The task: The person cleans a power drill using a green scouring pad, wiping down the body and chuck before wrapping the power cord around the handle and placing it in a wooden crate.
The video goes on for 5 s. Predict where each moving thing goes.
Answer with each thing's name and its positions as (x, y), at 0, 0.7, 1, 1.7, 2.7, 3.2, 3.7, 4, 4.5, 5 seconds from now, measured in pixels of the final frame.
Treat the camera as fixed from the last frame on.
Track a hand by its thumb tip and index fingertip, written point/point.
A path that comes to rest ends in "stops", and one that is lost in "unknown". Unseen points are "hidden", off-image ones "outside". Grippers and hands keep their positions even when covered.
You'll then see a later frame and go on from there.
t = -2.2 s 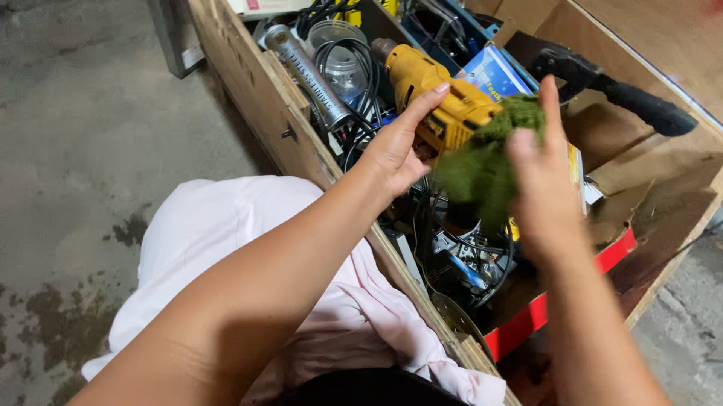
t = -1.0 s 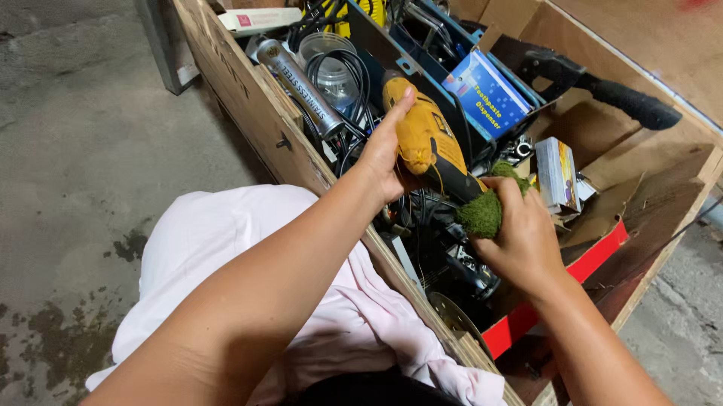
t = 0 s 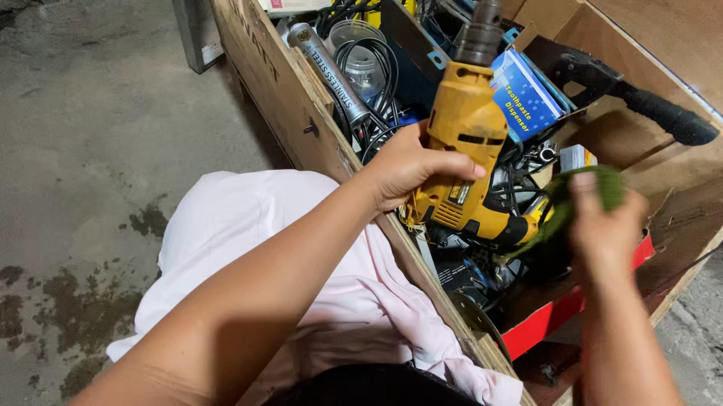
yellow power drill: (465, 152) (458, 148) (456, 145) hidden (454, 141) (453, 143) (482, 149) (481, 155) (458, 135) (426, 145)
green scouring cloth: (565, 214) (510, 122) (460, 113) (478, 100) (502, 97) (507, 100) (575, 136) (534, 170) (490, 141) (581, 134)
left hand: (473, 172)/(478, 143) (479, 169)/(484, 131) (471, 158)/(458, 119) (480, 171)/(470, 125) (481, 193)/(454, 123) (479, 190)/(457, 135) (472, 194)/(470, 124) (471, 194)/(479, 127) (470, 176)/(457, 133) (448, 135)/(431, 118)
right hand: (585, 174)/(613, 186) (516, 76)/(492, 82) (460, 100)/(487, 79) (511, 51)/(501, 48) (558, 37)/(525, 43) (559, 44)/(525, 40) (610, 123)/(591, 90) (587, 128)/(555, 103) (529, 84)/(494, 83) (633, 115)/(631, 94)

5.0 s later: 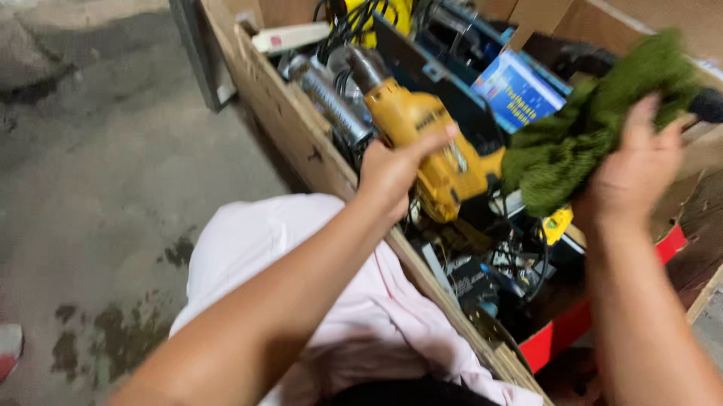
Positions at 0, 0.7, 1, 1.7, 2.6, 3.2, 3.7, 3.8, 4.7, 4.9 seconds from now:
yellow power drill: (429, 144) (561, 89) (568, 106) (441, 108) (504, 85) (443, 103) (366, 100) (376, 118) (456, 163) (450, 185)
green scouring cloth: (593, 124) (578, 137) (571, 164) (477, 153) (540, 161) (504, 152) (609, 156) (602, 134) (559, 153) (540, 169)
black power cord: (550, 269) (550, 269) (550, 269) (550, 269) (550, 269) (550, 269) (538, 192) (532, 211) (512, 249) (512, 249)
left hand: (450, 133)/(435, 117) (479, 123)/(470, 101) (465, 114)/(454, 143) (425, 70)/(435, 105) (444, 39)/(472, 60) (437, 96)/(442, 99) (355, 72)/(372, 79) (377, 79)/(384, 84) (476, 136)/(467, 164) (463, 162)/(450, 184)
right hand: (649, 101)/(647, 79) (533, 131)/(565, 101) (564, 128)/(564, 119) (495, 163)/(493, 122) (561, 141)/(546, 138) (545, 132)/(523, 124) (642, 108)/(602, 119) (630, 85)/(608, 112) (598, 105)/(571, 104) (561, 133)/(546, 132)

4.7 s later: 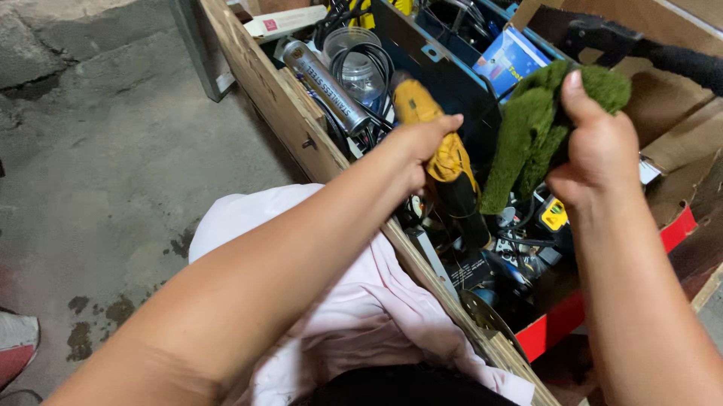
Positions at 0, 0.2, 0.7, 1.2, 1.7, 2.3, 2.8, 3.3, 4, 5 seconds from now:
yellow power drill: (438, 147) (443, 169) (414, 176) (411, 207) stops
green scouring cloth: (540, 124) (526, 144) (470, 158) (455, 184) (467, 175) (512, 141) (457, 244) (459, 244) (473, 155) (571, 145)
black power cord: (508, 231) (508, 231) (508, 231) (508, 231) (395, 135) (462, 187) (444, 182) (422, 175) (418, 203) (400, 196)
left hand: (462, 117)/(458, 147) (455, 145)/(446, 169) (431, 171)/(424, 184) (437, 147)/(431, 150) (453, 122)/(404, 132) (470, 151)/(455, 147) (459, 136)/(447, 126) (434, 134)/(441, 150) (471, 140)/(468, 144) (448, 127)/(463, 130)
right hand: (573, 70)/(547, 72) (543, 104)/(528, 104) (446, 170)/(474, 175) (427, 202)/(421, 198) (484, 125)/(456, 130) (558, 94)/(509, 95) (417, 197)/(409, 212) (400, 213)/(399, 205) (503, 93)/(469, 104) (626, 93)/(605, 104)

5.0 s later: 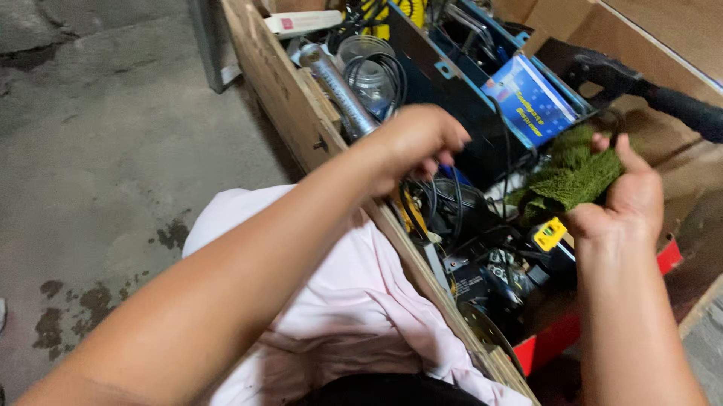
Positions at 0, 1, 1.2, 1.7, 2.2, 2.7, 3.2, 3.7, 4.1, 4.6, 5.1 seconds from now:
green scouring cloth: (571, 175) (543, 210) (523, 210) (573, 179) (615, 202) (531, 219) (561, 149) (500, 184) (519, 131) (525, 131) (610, 152)
black power cord: (412, 209) (509, 220) (493, 221) (497, 256) (489, 207) (467, 193) (460, 212) (457, 214) (436, 216) (477, 209) (512, 193)
left hand: (462, 147)/(474, 151) (527, 121)/(521, 146) (539, 143)/(530, 155) (558, 218)/(548, 233) (551, 153)/(538, 167) (564, 116)/(540, 138) (532, 213)/(473, 227) (517, 197)/(489, 188) (523, 169)/(486, 169) (520, 189)/(499, 178) (501, 98)/(468, 108)
right hand: (624, 132)/(605, 141) (573, 195)/(557, 177) (554, 195)/(537, 186) (599, 161)/(576, 154) (662, 175)/(652, 171) (602, 191)/(565, 175) (624, 115)/(597, 112) (543, 128)/(547, 120) (562, 99)/(529, 97) (561, 117)/(530, 113) (672, 119)/(640, 107)

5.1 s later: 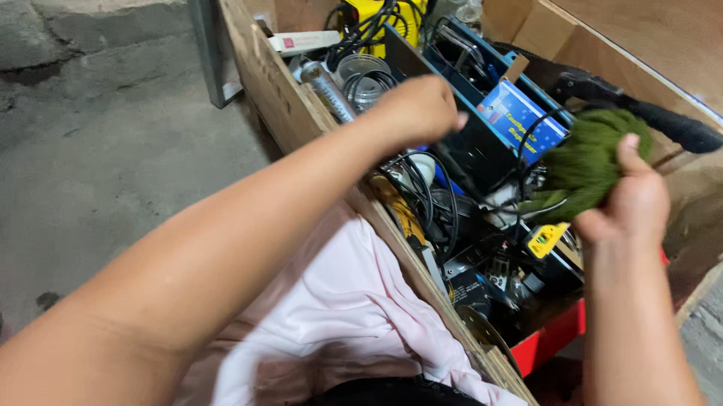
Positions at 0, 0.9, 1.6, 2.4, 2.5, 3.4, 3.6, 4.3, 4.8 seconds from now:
green scouring cloth: (587, 164) (524, 141) (549, 110) (484, 182) (488, 167) (497, 196) (546, 159) (559, 137) (579, 145)
black power cord: (497, 203) (473, 198) (480, 139) (493, 149) (494, 130) (440, 90) (460, 161) (522, 193) (509, 188)
left hand: (482, 114)/(454, 124) (507, 140)/(496, 155) (471, 125)/(455, 121) (525, 99)/(515, 94) (507, 67)/(509, 77) (389, 35)/(396, 55) (460, 106)/(461, 122) (514, 153)/(497, 158) (510, 134)/(493, 149)
right hand: (640, 133)/(612, 122) (586, 123)/(546, 107) (612, 64)/(566, 81) (517, 106)/(487, 106) (528, 113)/(496, 117) (490, 200)/(503, 180) (531, 156)/(547, 140) (555, 164)/(554, 126) (599, 141)/(581, 118)

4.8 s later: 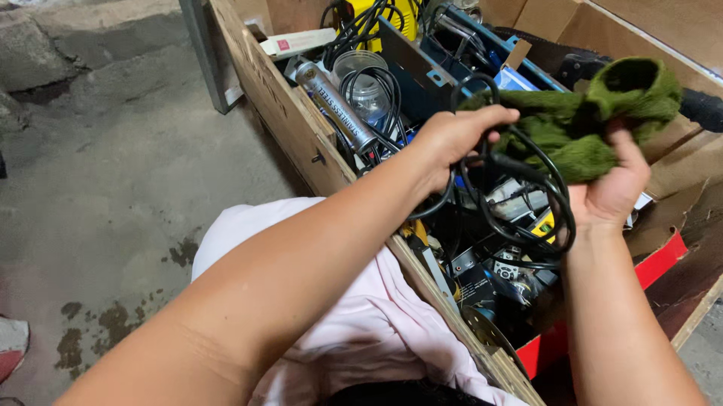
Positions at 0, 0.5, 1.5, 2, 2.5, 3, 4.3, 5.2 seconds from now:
green scouring cloth: (587, 124) (497, 140) (514, 137) (511, 162) (529, 158) (544, 151) (538, 137) (583, 173)
black power cord: (514, 175) (484, 197) (473, 192) (477, 190) (479, 192) (477, 183) (466, 171) (474, 162)
left hand: (512, 117)/(495, 135) (526, 160)/(506, 173) (506, 161)/(495, 173) (518, 137)/(512, 162) (525, 139)/(512, 168) (532, 136)/(507, 157) (499, 154)/(484, 148) (479, 166)/(477, 161)
right hand: (610, 118)/(589, 95) (522, 123)/(502, 124) (513, 144)/(508, 128) (549, 128)/(507, 128) (549, 138)/(518, 134) (585, 113)/(552, 107) (531, 130)/(524, 121) (557, 203)/(573, 186)

